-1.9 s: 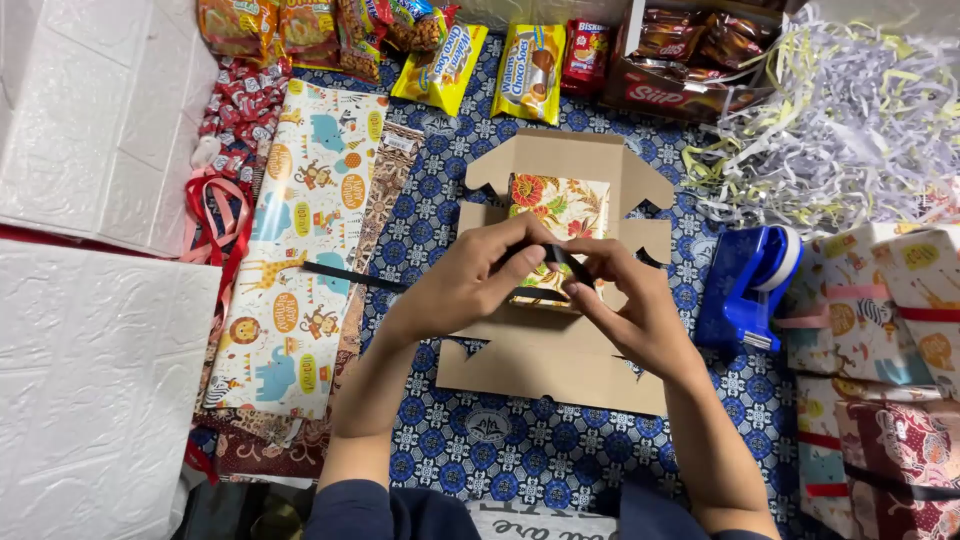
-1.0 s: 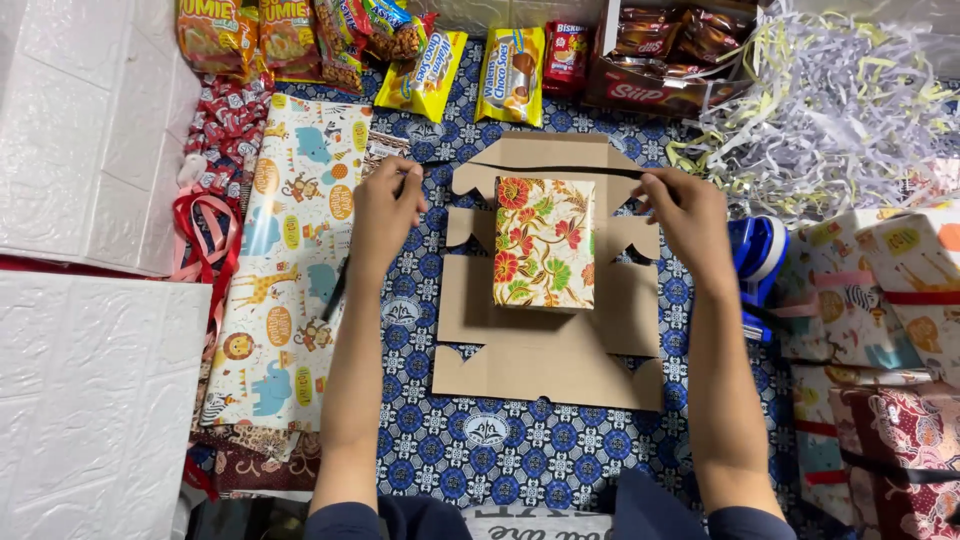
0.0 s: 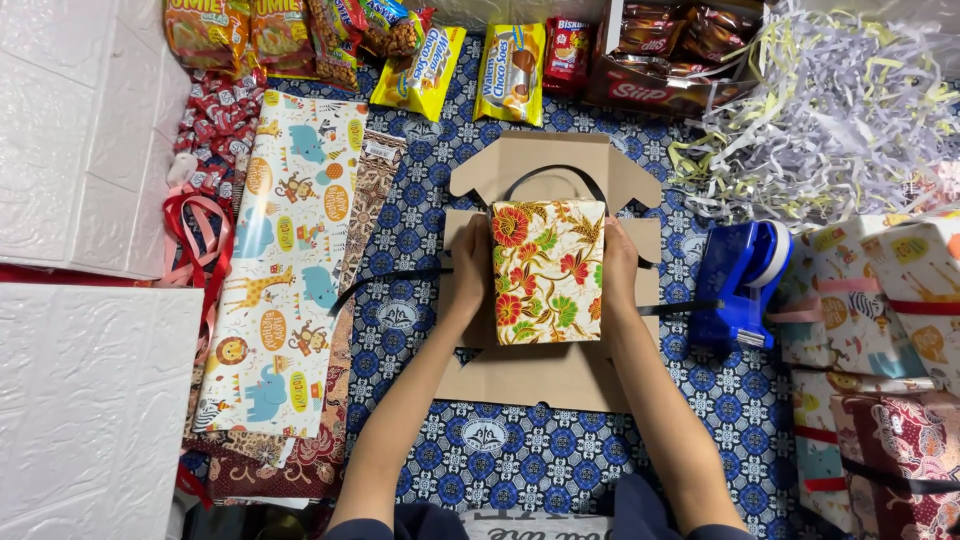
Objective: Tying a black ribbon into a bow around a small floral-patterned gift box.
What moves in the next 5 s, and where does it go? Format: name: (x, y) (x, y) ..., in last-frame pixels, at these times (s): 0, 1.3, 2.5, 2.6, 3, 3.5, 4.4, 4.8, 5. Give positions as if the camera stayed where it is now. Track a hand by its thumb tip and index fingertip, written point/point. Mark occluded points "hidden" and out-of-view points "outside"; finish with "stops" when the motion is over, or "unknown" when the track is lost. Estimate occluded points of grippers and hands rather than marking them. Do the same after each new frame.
black ribbon: (552, 166) (617, 284) (606, 281) (607, 279) (609, 271) (544, 233) (549, 215) (559, 229) (572, 242)
left hand: (484, 219)/(497, 226) (507, 257)/(473, 278) (360, 234)/(393, 231) (362, 237)/(400, 246) (346, 231)/(398, 228) (513, 209)/(511, 161) (565, 212)/(577, 230) (559, 213)/(573, 229) (566, 224)/(580, 236)
right hand: (605, 224)/(601, 211) (663, 292)/(656, 306) (764, 320)/(747, 294) (748, 301)/(745, 283) (761, 244)/(752, 231) (642, 224)/(632, 217) (577, 255)/(573, 239) (571, 257)/(559, 253) (571, 258)/(598, 235)

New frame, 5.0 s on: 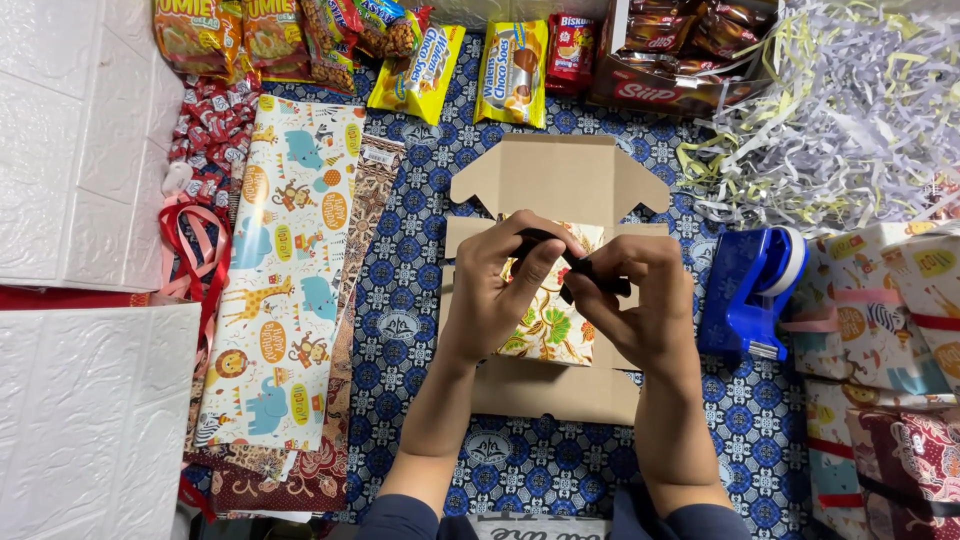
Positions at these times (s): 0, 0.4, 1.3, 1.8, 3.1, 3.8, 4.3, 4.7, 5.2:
black ribbon: (570, 260) (597, 284) (560, 238) (549, 266) (552, 274) (553, 266) (553, 272) stops
left hand: (563, 243)/(579, 254) (598, 289)/(612, 284) (459, 215)/(460, 230) (385, 240)/(389, 252) (530, 273)/(516, 272) (533, 265)/(537, 266) (530, 272)/(520, 275) (535, 278)/(532, 280) (539, 273)/(536, 275)
right hand: (570, 274)/(599, 250) (610, 269)/(583, 257) (765, 225)/(765, 201) (763, 274)/(760, 265) (576, 280)/(593, 285) (579, 270)/(574, 267) (581, 274)/(591, 279) stops

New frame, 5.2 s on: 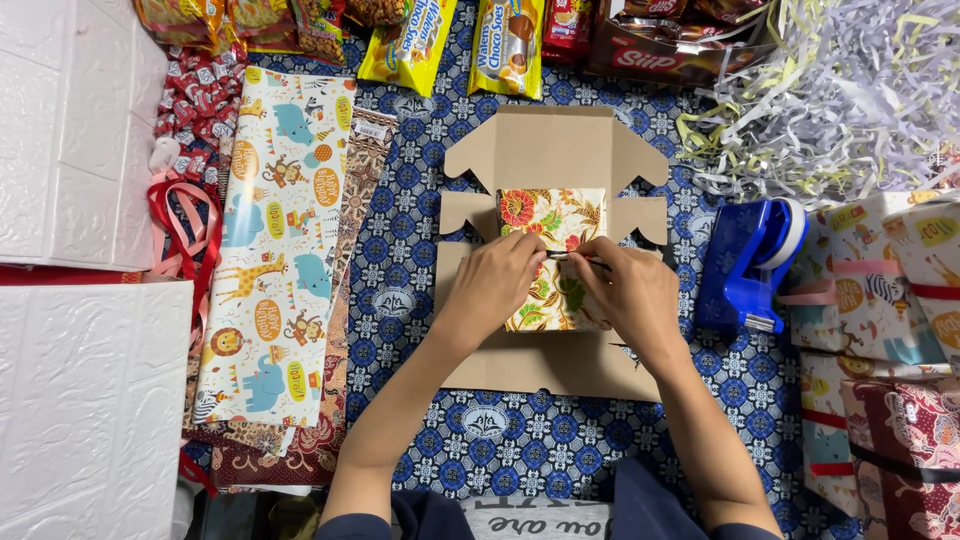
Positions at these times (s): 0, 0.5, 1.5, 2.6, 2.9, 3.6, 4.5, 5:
black ribbon: (557, 255) (561, 261) (544, 270) (550, 256) (548, 257) (551, 256) (548, 253) (538, 253)
left hand: (539, 255)/(536, 258) (542, 255)/(522, 261) (536, 254)/(521, 278) (531, 253)/(558, 245) (534, 253)/(570, 223) (551, 244)/(543, 246) (541, 238)/(539, 242) (540, 239)/(540, 238)
right hand: (577, 260)/(588, 259) (589, 260)/(590, 275) (559, 271)/(549, 264) (564, 262)/(555, 254) (559, 263)/(566, 239) (554, 253)/(551, 246) (556, 259)/(551, 252) (548, 262)/(546, 257)

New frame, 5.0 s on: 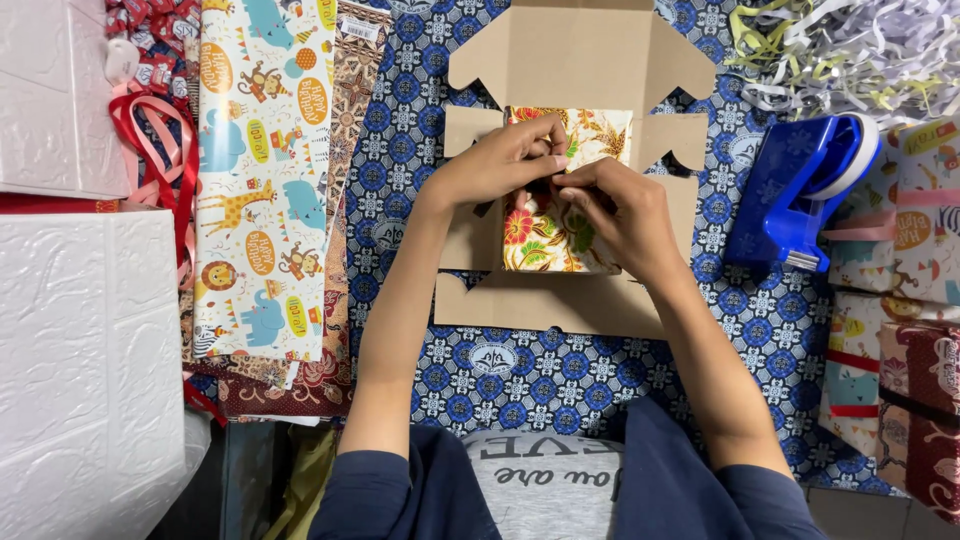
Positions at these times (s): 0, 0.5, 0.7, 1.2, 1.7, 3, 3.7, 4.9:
black ribbon: (554, 181) (563, 174) (572, 181) (566, 183) (582, 179) stops
left hand: (558, 163)/(557, 161) (562, 161)/(563, 156) (562, 182)/(562, 174) (554, 188)/(549, 179) (527, 186)/(521, 187) (657, 436)/(652, 437) (630, 317)/(672, 276) (524, 214)/(513, 181)
right hand: (565, 192)/(563, 185) (567, 181)/(579, 165) (577, 182)/(585, 170) (575, 194)/(579, 180) (631, 159)/(633, 163) (577, 275)/(502, 269) (688, 177)/(561, 167) (629, 189)/(638, 151)

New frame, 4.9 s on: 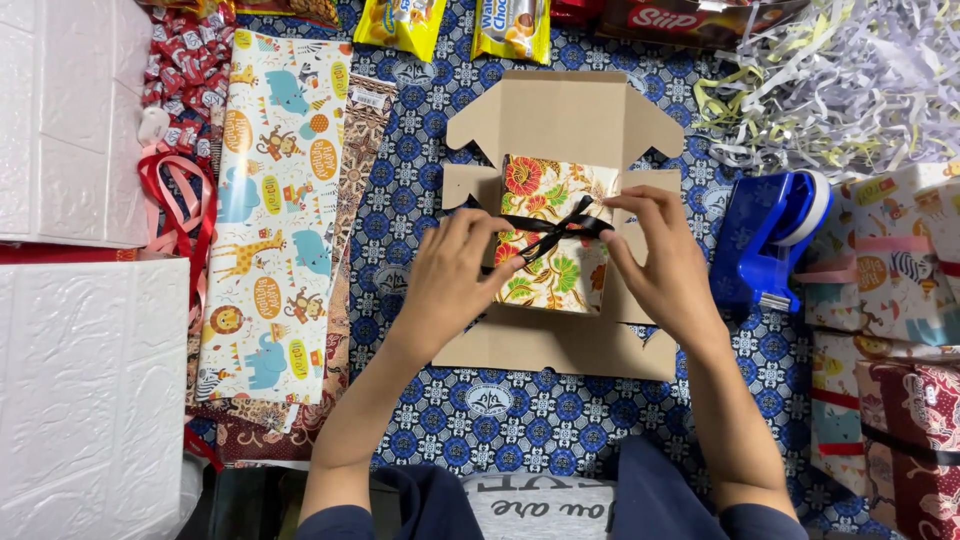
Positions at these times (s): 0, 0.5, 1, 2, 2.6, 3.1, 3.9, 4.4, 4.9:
small floral-patterned gift box: (555, 234) (567, 248) (564, 256) (564, 256) (558, 263) (553, 264) (547, 265) (552, 271) (557, 270)
black ribbon: (559, 228) (571, 243) (561, 242) (568, 245) (561, 252) (558, 258) (550, 261) (557, 264) (562, 265)
left hand: (515, 257)/(504, 229) (526, 270)/(515, 264) (398, 210)/(379, 174) (528, 239)/(535, 233) (535, 256)/(516, 254) (541, 263)/(531, 261) (536, 258)/(534, 262) (546, 263)/(528, 267) (547, 264)/(524, 273)
right hand: (604, 233)/(609, 202) (622, 227)/(616, 228) (740, 208)/(777, 163) (613, 252)/(618, 245) (600, 251)/(619, 246) (584, 256)/(586, 258) (570, 267)/(571, 261) (576, 262)/(592, 269) (582, 263)/(602, 277)

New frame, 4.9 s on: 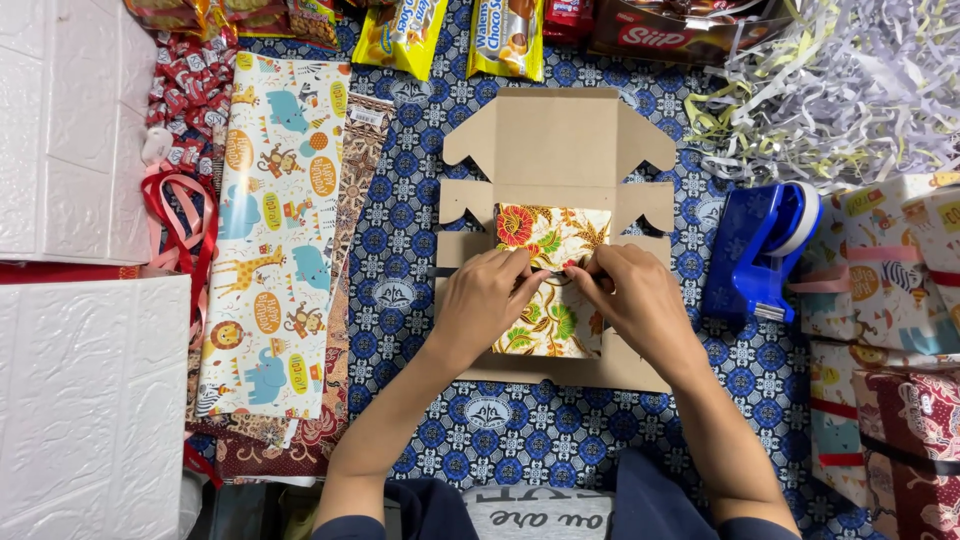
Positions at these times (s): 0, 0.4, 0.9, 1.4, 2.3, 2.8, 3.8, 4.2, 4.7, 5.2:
black ribbon: (557, 273) (557, 270) (554, 269) (538, 273) (548, 266) (547, 264) (547, 266) (541, 267) stops
left hand: (542, 273)/(519, 281) (544, 265)/(522, 274) (544, 262)/(527, 273) (526, 273)/(513, 287) (530, 251)/(546, 251) (534, 262)/(557, 251) (544, 252)/(537, 255) (536, 244)/(532, 252) (537, 252)/(531, 256) (549, 261)/(536, 262)
right hand: (577, 271)/(597, 284) (592, 264)/(591, 283) (590, 258)/(574, 272) (551, 281)/(544, 283) (574, 270)/(553, 263) (565, 277)/(552, 264) (559, 263)/(553, 257) (553, 262)/(545, 255) (546, 278)/(541, 270) (547, 267)/(534, 239)

